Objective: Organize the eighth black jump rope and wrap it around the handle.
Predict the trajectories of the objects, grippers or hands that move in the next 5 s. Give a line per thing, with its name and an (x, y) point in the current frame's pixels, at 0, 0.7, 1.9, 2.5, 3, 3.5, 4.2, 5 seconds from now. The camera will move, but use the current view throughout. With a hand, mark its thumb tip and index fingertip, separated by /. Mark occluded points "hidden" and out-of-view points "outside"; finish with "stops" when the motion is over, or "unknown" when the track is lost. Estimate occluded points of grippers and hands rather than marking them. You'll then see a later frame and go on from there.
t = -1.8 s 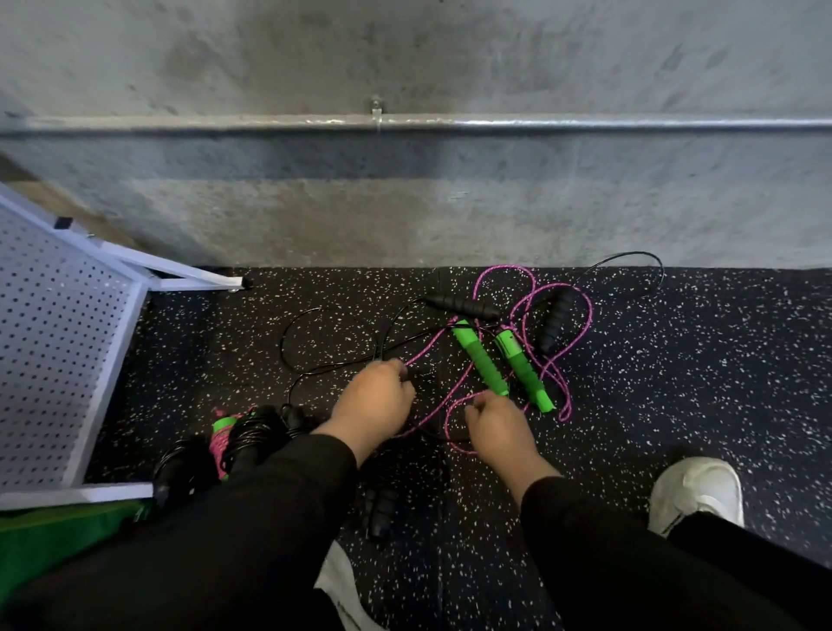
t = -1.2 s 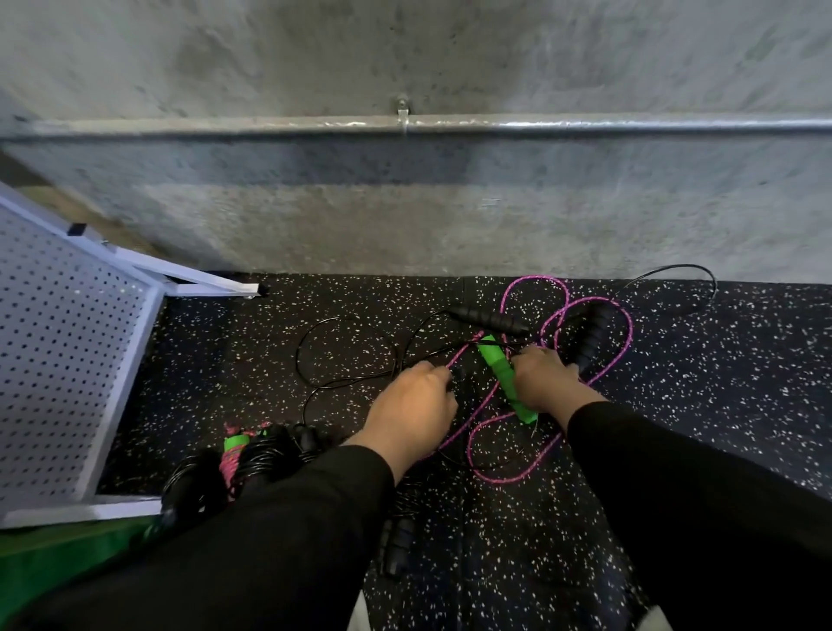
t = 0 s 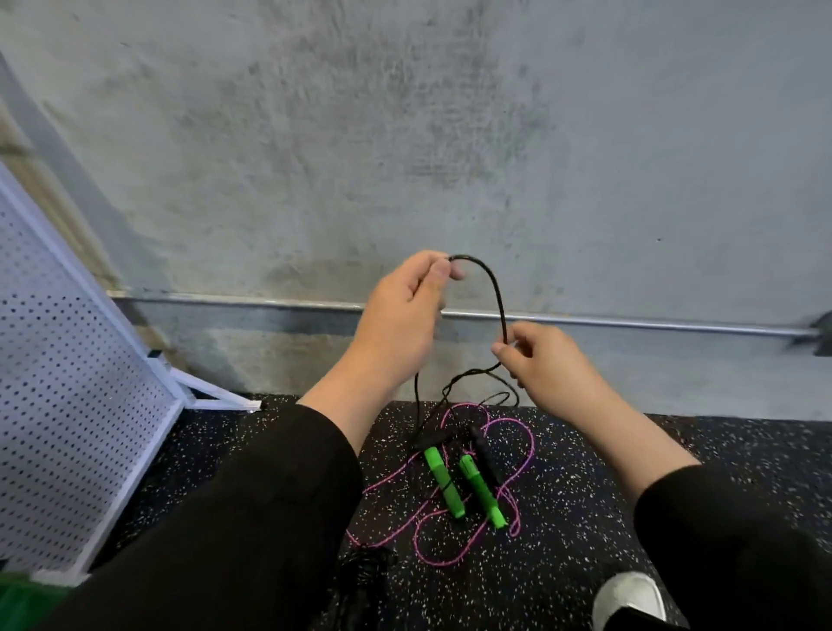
black jump rope with foam handles: (468, 371) (480, 366) (447, 342) (447, 330) (447, 317) (419, 306) (454, 318) (465, 355)
left hand: (439, 261)/(463, 281) (498, 281)/(508, 310) (432, 302)/(421, 251) (425, 288)/(421, 311) (429, 283)/(415, 257) (309, 228)/(334, 244) (374, 243)/(391, 262) (408, 267)/(414, 285)
right hand: (493, 343)/(510, 361) (497, 287)/(500, 306) (457, 312)/(448, 302) (458, 316)/(457, 310) (475, 270)/(474, 294) (484, 301)/(488, 316) (448, 306)/(452, 316) (443, 315)/(448, 327)

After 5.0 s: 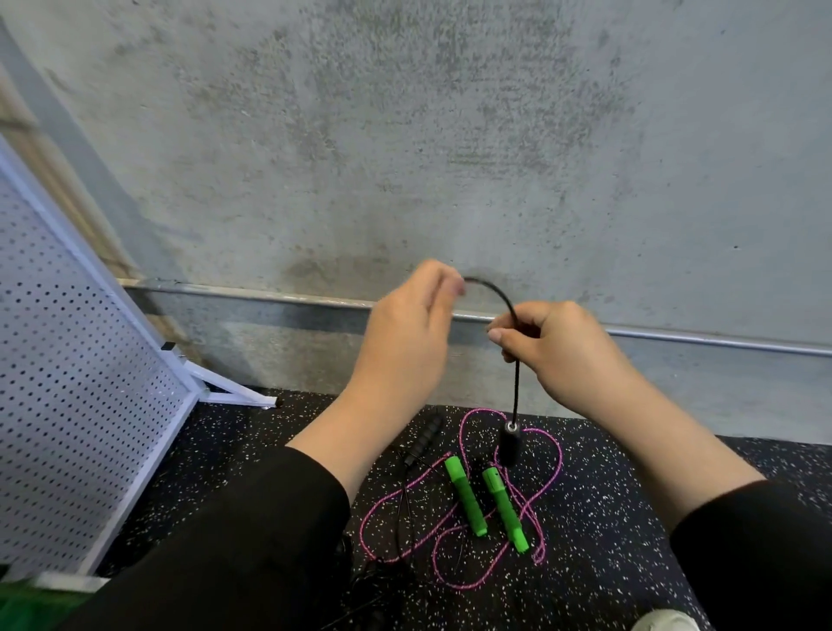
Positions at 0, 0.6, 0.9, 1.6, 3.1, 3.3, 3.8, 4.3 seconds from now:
black jump rope with foam handles: (512, 377) (480, 383) (493, 382) (550, 302) (642, 377) (567, 415) (614, 368) (606, 376)
left hand: (458, 277)/(463, 299) (503, 340)/(486, 325) (502, 339)/(488, 337) (457, 341)/(459, 351) (470, 361)/(485, 369) (518, 322)/(536, 330) (518, 409)/(487, 413) (466, 374)/(497, 362)
right hand: (490, 331)/(495, 345) (502, 302)/(496, 328) (503, 280)/(499, 287) (529, 285)/(526, 279) (588, 352)/(611, 341) (512, 418)/(521, 388) (572, 366)/(590, 345) (561, 373)/(584, 349)

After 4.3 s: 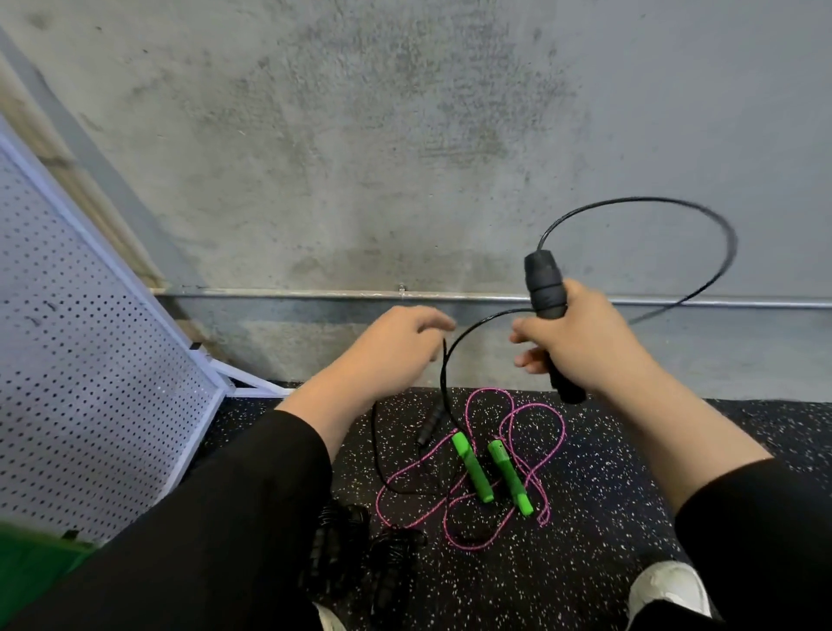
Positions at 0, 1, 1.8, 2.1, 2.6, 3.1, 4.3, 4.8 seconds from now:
black jump rope with foam handles: (553, 325) (505, 320) (508, 313) (553, 287) (510, 307) (571, 283) (562, 279) (487, 302)
left hand: (435, 333)/(463, 323) (452, 319)/(457, 328) (443, 304)/(449, 305) (433, 328)/(435, 336) (444, 299)/(446, 310) (426, 331)/(426, 347) (423, 318)/(420, 336) (452, 317)/(450, 329)
right hand: (516, 326)/(532, 304) (467, 325)/(480, 305) (470, 314)/(485, 295) (516, 277)/(538, 261) (471, 300)/(488, 285) (534, 265)/(561, 250) (526, 262)/(546, 249) (463, 307)/(473, 288)

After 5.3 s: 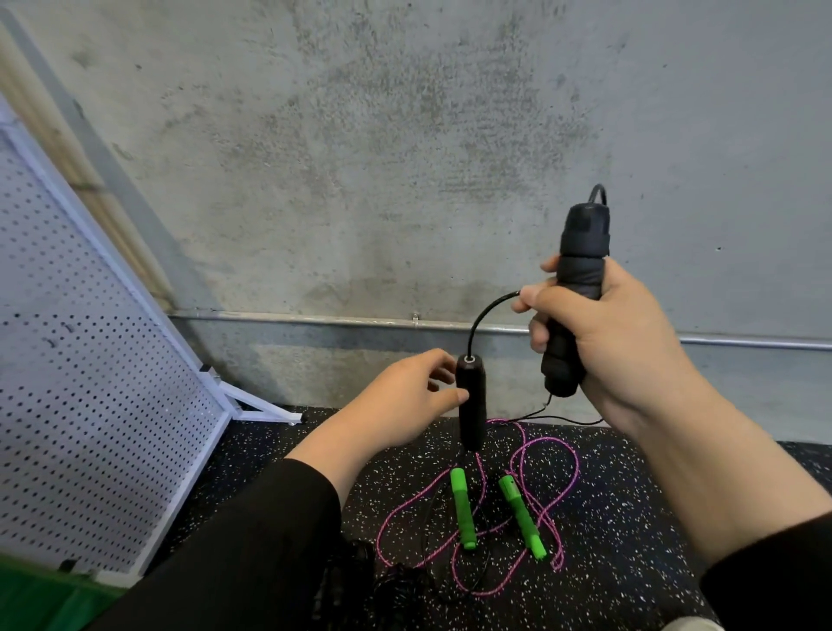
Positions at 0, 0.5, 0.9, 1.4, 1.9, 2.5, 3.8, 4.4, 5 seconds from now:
black jump rope with foam handles: (553, 325) (564, 350) (535, 382) (549, 388) (552, 394) (553, 365) (541, 335) (531, 353) (543, 354)
left hand: (467, 393)/(461, 371) (492, 368)/(487, 383) (487, 349)/(497, 368) (533, 346)/(539, 361) (542, 329)/(552, 349) (493, 288)/(507, 346) (510, 360)/(518, 363) (515, 326)/(497, 354) (525, 335)/(521, 382)
right hand: (523, 292)/(540, 267) (557, 292)/(571, 284) (545, 353)/(536, 344) (546, 384)/(540, 348) (556, 369)/(535, 384) (565, 334)/(504, 360) (553, 335)/(544, 315) (534, 351)/(545, 311) (535, 354)/(532, 318)

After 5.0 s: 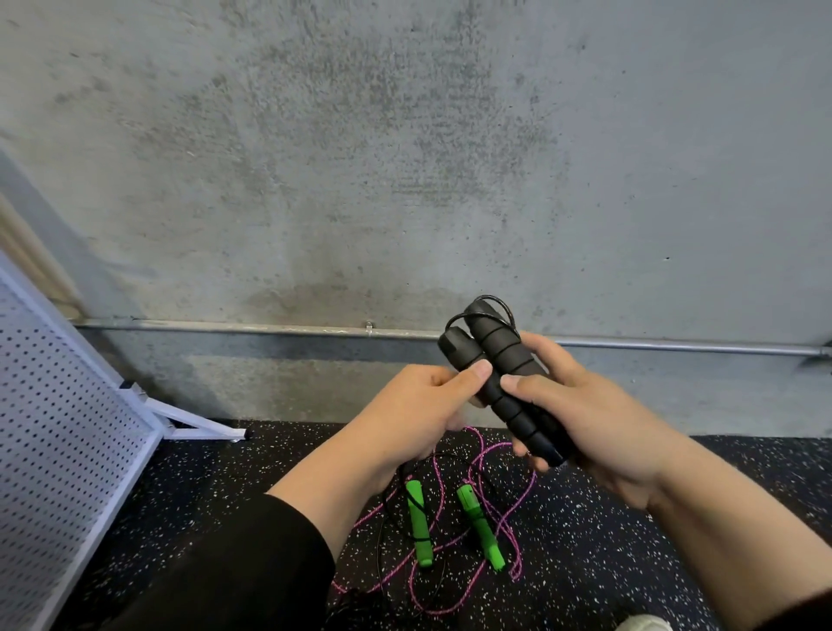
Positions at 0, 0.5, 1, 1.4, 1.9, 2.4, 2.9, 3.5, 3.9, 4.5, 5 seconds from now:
black jump rope with foam handles: (504, 377) (492, 371) (494, 395) (521, 408) (509, 373) (484, 370) (489, 362) (486, 377) (495, 357) (470, 368) (477, 367)
left hand: (485, 357)/(481, 408) (446, 326)/(482, 399) (464, 342)/(456, 378) (485, 358)/(467, 391) (470, 371)/(477, 417) (453, 357)/(463, 390) (447, 340)/(466, 383) (446, 331)/(447, 368) (444, 318)/(466, 367) (451, 325)/(474, 380) (454, 336)/(447, 375)
right hand: (496, 378)/(493, 337) (494, 403)/(476, 332) (500, 360)/(501, 335) (501, 385)/(490, 393) (490, 392)/(526, 374) (470, 396)/(482, 347) (487, 383)/(476, 324) (533, 330)/(498, 342) (521, 344)/(485, 351) (473, 409)/(482, 369) (513, 354)/(462, 383)

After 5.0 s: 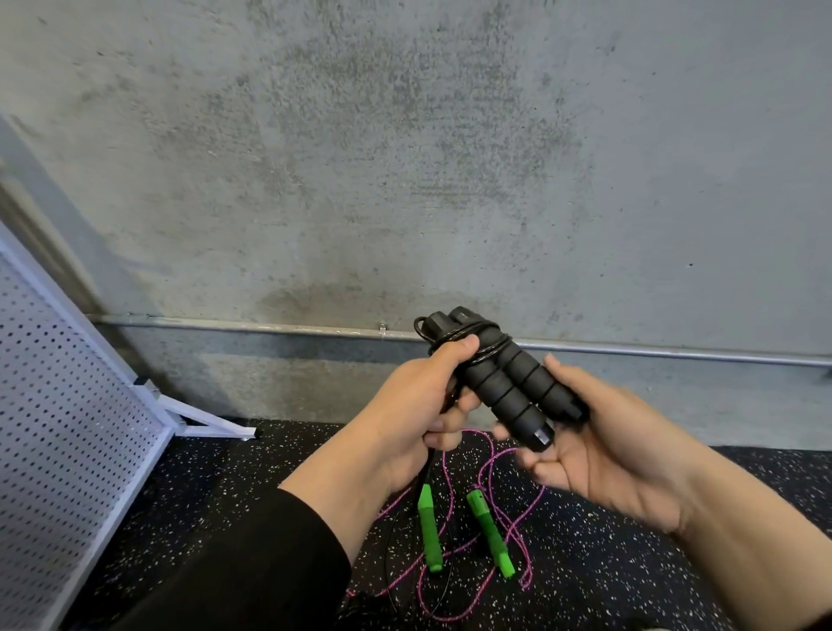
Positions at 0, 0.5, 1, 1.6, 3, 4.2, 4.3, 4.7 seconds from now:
black jump rope with foam handles: (499, 373) (508, 347) (480, 373) (494, 362) (501, 375) (483, 360) (495, 364) (502, 350)
left hand: (476, 341)/(469, 382) (465, 322)/(486, 388) (466, 329)/(468, 387) (466, 318)/(467, 369) (484, 337)/(480, 385) (462, 317)/(462, 370) (470, 319)/(466, 370) (467, 314)/(492, 381)
right hand: (537, 361)/(484, 390) (538, 357)/(523, 335) (486, 412)/(488, 348) (535, 351)/(473, 364) (543, 360)/(480, 398) (543, 347)/(512, 351) (566, 340)/(484, 367) (546, 357)/(509, 363)

